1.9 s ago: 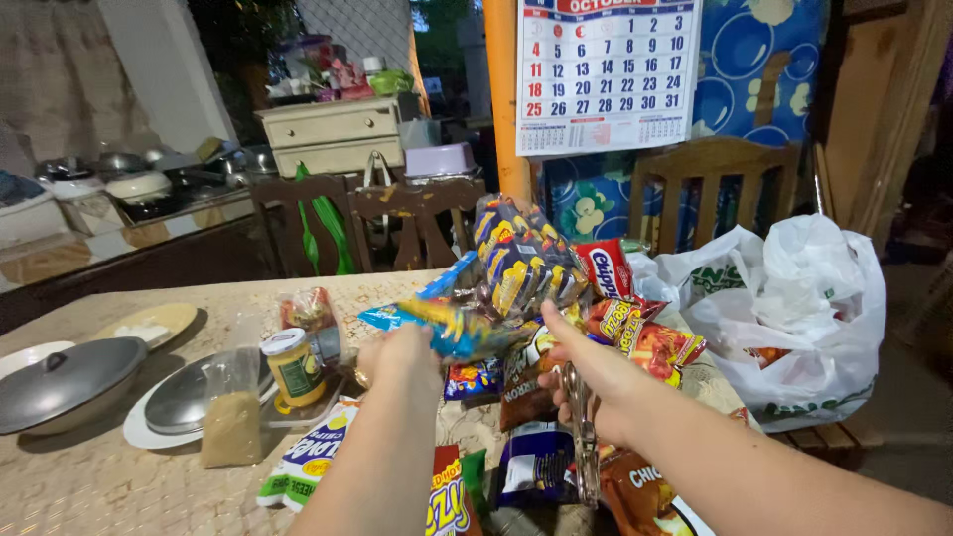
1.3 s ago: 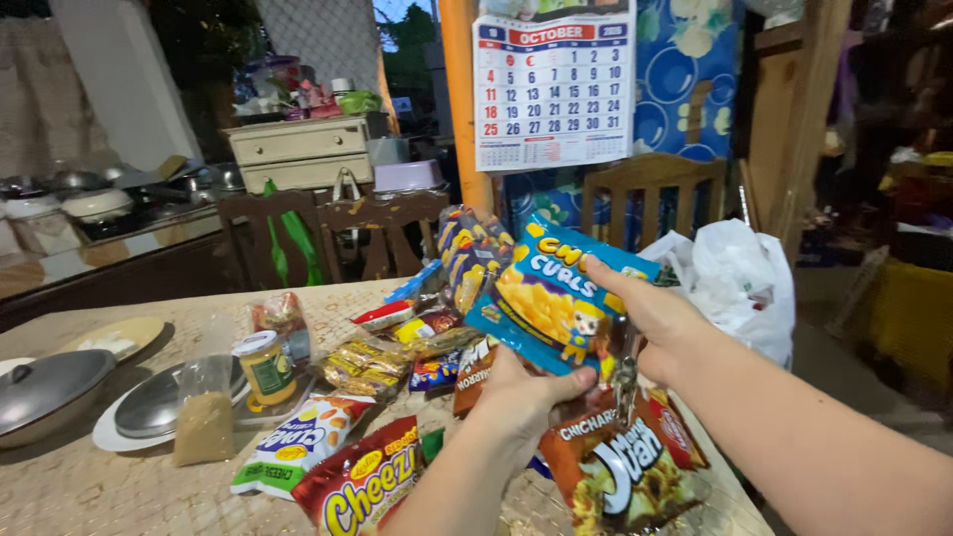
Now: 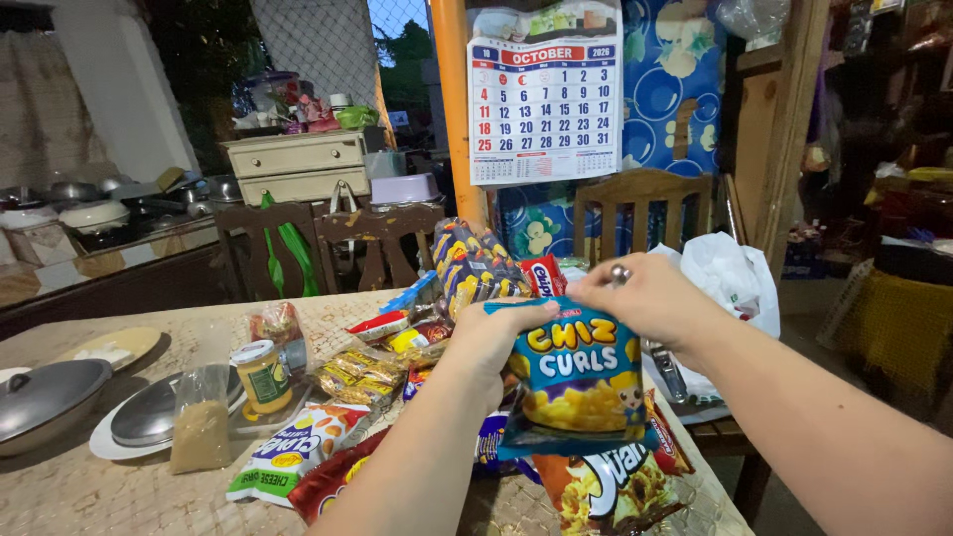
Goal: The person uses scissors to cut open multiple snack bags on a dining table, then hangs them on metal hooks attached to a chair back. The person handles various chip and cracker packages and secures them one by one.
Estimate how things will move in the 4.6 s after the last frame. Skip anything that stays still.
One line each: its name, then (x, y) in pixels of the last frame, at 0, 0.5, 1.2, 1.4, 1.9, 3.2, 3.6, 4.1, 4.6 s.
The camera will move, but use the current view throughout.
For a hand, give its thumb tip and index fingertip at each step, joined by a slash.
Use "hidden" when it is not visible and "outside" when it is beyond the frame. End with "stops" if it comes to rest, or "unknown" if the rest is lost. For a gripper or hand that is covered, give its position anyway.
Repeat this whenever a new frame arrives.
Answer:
metal hole punch pliers: (666, 365) (668, 273) (665, 295) (665, 299) (670, 302) (599, 363) (558, 375) (589, 312) (572, 347)
teal Chiz Curls bag: (576, 378) (610, 420) (631, 431) (632, 431) (641, 432) (598, 462) (566, 457) (553, 462) (531, 489)
left hand: (555, 311)/(556, 309) (601, 350)/(606, 340) (627, 358)/(620, 341) (632, 361)/(626, 346) (638, 363)/(632, 351) (615, 244)/(607, 259) (578, 256)/(563, 266) (510, 433)/(513, 404) (441, 385)/(442, 368)
right hand: (572, 292)/(576, 300) (764, 149)/(670, 200) (729, 174)/(653, 224) (727, 182)/(655, 229) (727, 190)/(664, 231) (615, 229)/(589, 256) (556, 253)/(558, 278) (638, 230)/(601, 248) (594, 265)/(566, 287)

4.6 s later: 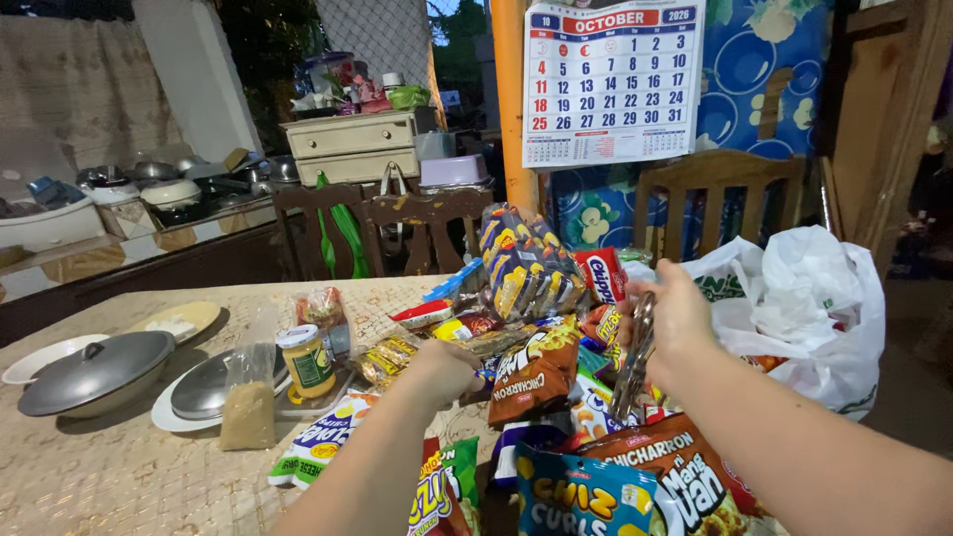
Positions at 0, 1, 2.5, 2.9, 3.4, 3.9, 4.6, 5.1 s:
metal hole punch pliers: (634, 357) (641, 367) (720, 449) (763, 457) (713, 296) (814, 384) (759, 404) (754, 411)
blue Roller Coaster bag: (524, 451) (519, 418) (670, 333) (644, 358) (664, 422) (668, 417) (655, 423) (648, 422)
brown Mang Juan chicharron bag: (533, 372) (522, 344) (509, 432) stops
left hand: (481, 388)/(483, 368) (526, 437)/(519, 422) (580, 308)/(597, 320) (578, 291)/(574, 286) (621, 339)/(623, 329) (677, 401)/(641, 324) (603, 297)/(603, 298) (626, 318)/(617, 312)
right hand: (666, 263)/(630, 288) (663, 281)/(633, 302) (701, 317)/(663, 329) (741, 306)/(765, 319) (667, 325)/(674, 309) (662, 299)/(682, 295) (670, 311)/(662, 309) (691, 290)/(673, 307)

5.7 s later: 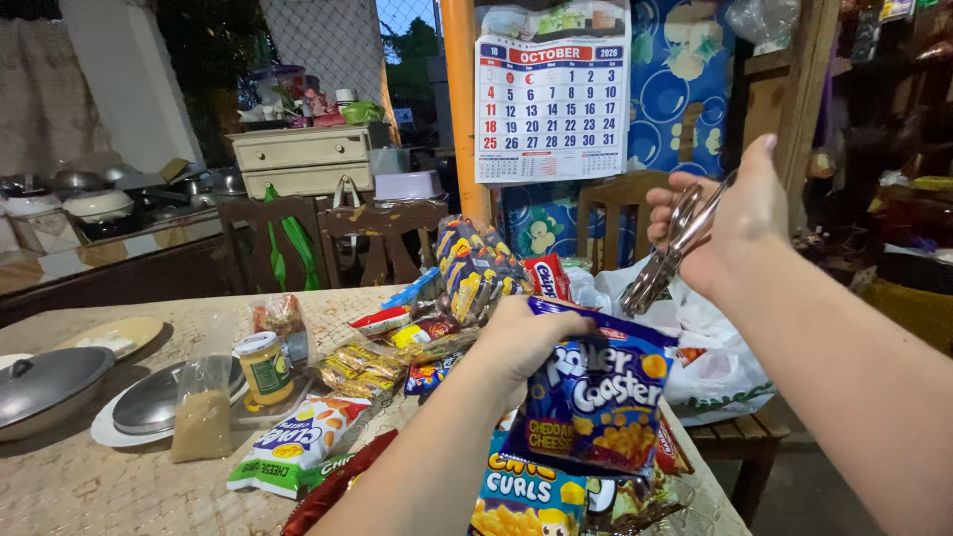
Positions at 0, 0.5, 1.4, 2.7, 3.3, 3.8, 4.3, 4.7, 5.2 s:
metal hole punch pliers: (670, 250) (660, 275) (666, 288) (586, 332) (593, 281) (591, 321) (581, 349) (562, 352) (564, 315)
blue Roller Coaster bag: (596, 390) (613, 402) (637, 414) (590, 424) (572, 419) (486, 438) (482, 451) stops
white, green and purple Clover Chips bag: (295, 444) (295, 444) (295, 444) (295, 444) (295, 444) (295, 444) (295, 444) (316, 418) (439, 285)
left hand: (591, 326)/(590, 323) (616, 337)/(619, 332) (637, 338)/(632, 340) (618, 204)/(598, 218) (530, 394)/(527, 370) (466, 380)/(459, 366) (366, 386)/(337, 396) (331, 379)/(299, 397) (409, 259)/(401, 246)
right hand: (781, 136)/(678, 178) (742, 161)/(657, 203) (718, 192)/(665, 219) (583, 185)/(563, 226) (635, 191)/(601, 215) (625, 242)/(597, 261) (599, 273)/(576, 291) (567, 279)/(549, 298) (527, 230)/(523, 223)

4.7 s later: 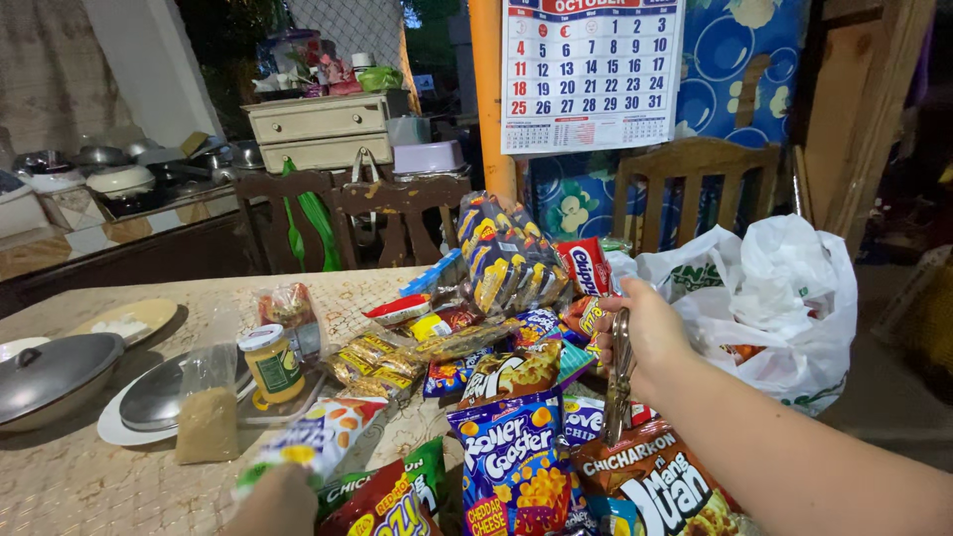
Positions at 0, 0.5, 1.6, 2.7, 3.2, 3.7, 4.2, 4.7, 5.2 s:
metal hole punch pliers: (618, 375) (636, 343) (760, 288) (873, 257) (856, 299) (869, 298) (876, 317) (865, 314) (854, 310)
white, green and purple Clover Chips bag: (316, 442) (459, 304) outside outside outside outside outside stops
left hand: (333, 395)/(297, 415) (420, 259)/(410, 241) (659, 376)/(583, 268) (718, 374)/(698, 343) (765, 428)/(742, 390) (791, 421)/(764, 384) (813, 415)/(786, 380) (800, 397)/(774, 385) (810, 396)/(763, 392)
right hand: (626, 281)/(600, 304) (581, 222)/(573, 211) (677, 314)/(696, 298) outside/(854, 124) outside/(813, 181) outside/(839, 193) outside/(831, 192) outside/(840, 195) outside/(833, 190)

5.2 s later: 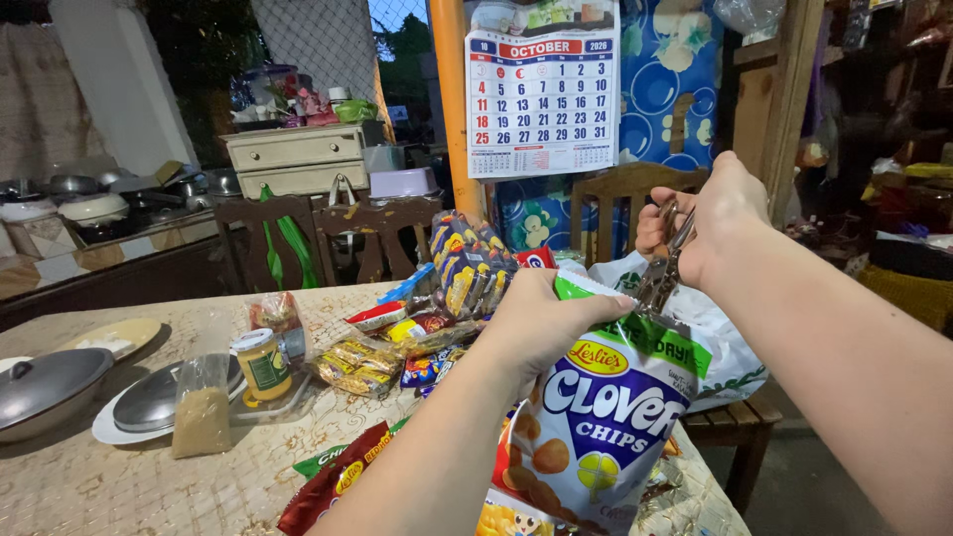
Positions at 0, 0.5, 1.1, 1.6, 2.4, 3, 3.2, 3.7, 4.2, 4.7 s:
metal hole punch pliers: (663, 264) (664, 265) (668, 267) (612, 279) (563, 313) (665, 402) (704, 510) outside stops
white, green and purple Clover Chips bag: (603, 405) (607, 402) (610, 403) (580, 404) (559, 421) (529, 436) (529, 431) (579, 468) outside hidden
left hand: (627, 307)/(613, 314) (631, 308)/(619, 309) (637, 310)/(631, 308) (591, 173)/(603, 198) (547, 359)/(529, 312) (510, 384)/(507, 346) (507, 368)/(504, 334) (572, 401)/(567, 349) outside unknown
right hand: (732, 160)/(666, 195) (726, 166)/(667, 198) (723, 186)/(675, 204) (643, 142)/(608, 179) (591, 212)/(569, 236) (630, 316)/(642, 334) (674, 445)/(688, 446) (731, 492)/(764, 491) outside unknown

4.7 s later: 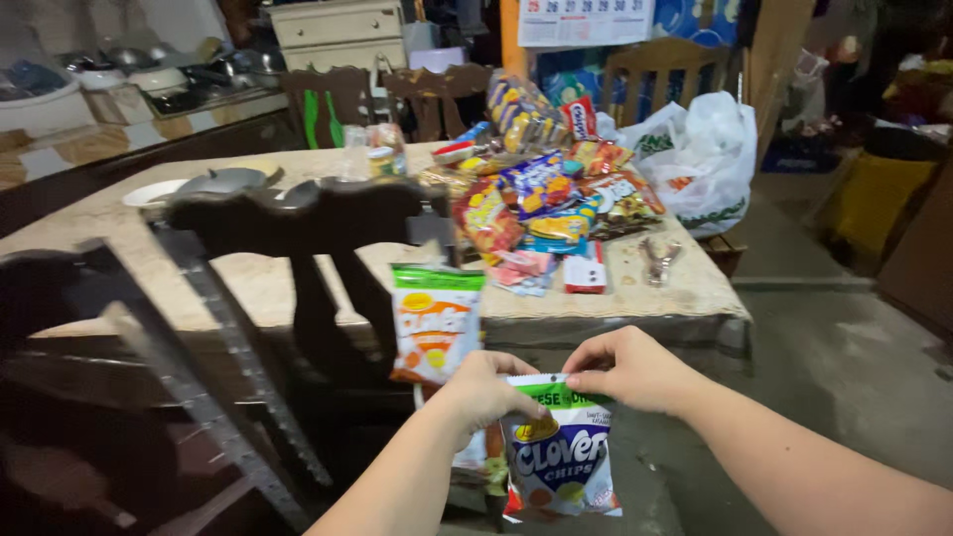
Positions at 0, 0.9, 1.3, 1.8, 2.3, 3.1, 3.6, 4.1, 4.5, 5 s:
white, green and purple Clover Chips bag: (558, 450) (475, 419) (596, 256) (553, 126) (468, 170) hidden hidden (474, 179) stops
yellow Happy peanuts multipack: (505, 160) (505, 160) (505, 160) (505, 160) (505, 160) (500, 178) (551, 116) (611, 107) (620, 115) (605, 132)
left hand: (539, 416)/(537, 386) (476, 377)/(485, 340) (593, 214)/(587, 197) (516, 100)/(496, 101) (463, 152)/(448, 154) (488, 172)/(488, 178) (519, 128)/(524, 122) (570, 107)/(575, 112) (592, 111)/(592, 110) (553, 135)/(562, 120)
right hand: (574, 386)/(569, 379) (520, 342)/(524, 334) (642, 211)/(646, 193) (654, 159)/(651, 154) (571, 148)/(567, 148) (564, 162)/(560, 166) (587, 108)/(591, 116) (641, 106)/(630, 114) (664, 111)/(651, 121) (654, 114)/(643, 101)

